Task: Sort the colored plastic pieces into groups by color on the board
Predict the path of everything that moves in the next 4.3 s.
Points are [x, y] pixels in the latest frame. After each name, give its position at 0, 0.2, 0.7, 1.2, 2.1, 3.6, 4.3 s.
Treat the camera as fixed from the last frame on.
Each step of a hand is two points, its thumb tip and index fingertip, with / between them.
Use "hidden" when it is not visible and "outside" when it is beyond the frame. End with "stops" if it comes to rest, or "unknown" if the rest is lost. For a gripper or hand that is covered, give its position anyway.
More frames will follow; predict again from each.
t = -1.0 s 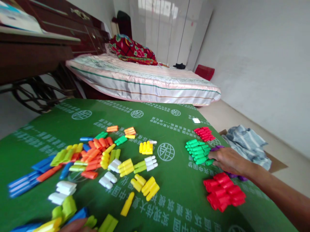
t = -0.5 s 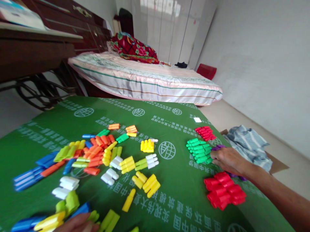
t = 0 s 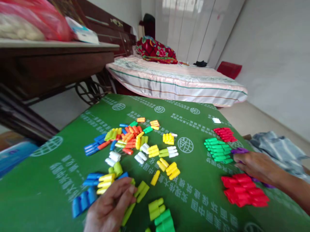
small green plastic piece: [148, 130] [148, 130] [148, 130] [148, 144] [148, 190] [226, 155] [224, 156]
right hand: [238, 164]/[240, 168] [229, 171]/[234, 177] [167, 153]/[167, 156] [147, 135]/[144, 136] [157, 212]/[149, 204] [235, 161]/[232, 159] [234, 160]/[232, 160]

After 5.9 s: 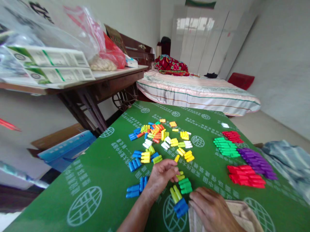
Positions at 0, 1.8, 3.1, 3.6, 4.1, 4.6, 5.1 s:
small green plastic piece: [157, 123] hidden [188, 203] [186, 199] [188, 200] [191, 201] [193, 202]
left hand: [179, 168]/[177, 167] [173, 121]/[173, 121] [194, 200]/[190, 193] [197, 209]/[187, 192] [195, 208]/[185, 194] [199, 211]/[187, 193] [200, 211]/[188, 193]
right hand: [194, 200]/[191, 204] [184, 182]/[190, 181] [190, 209]/[185, 192] [190, 208]/[186, 193] [192, 209]/[189, 196] [194, 207]/[193, 202] [195, 207]/[194, 201]

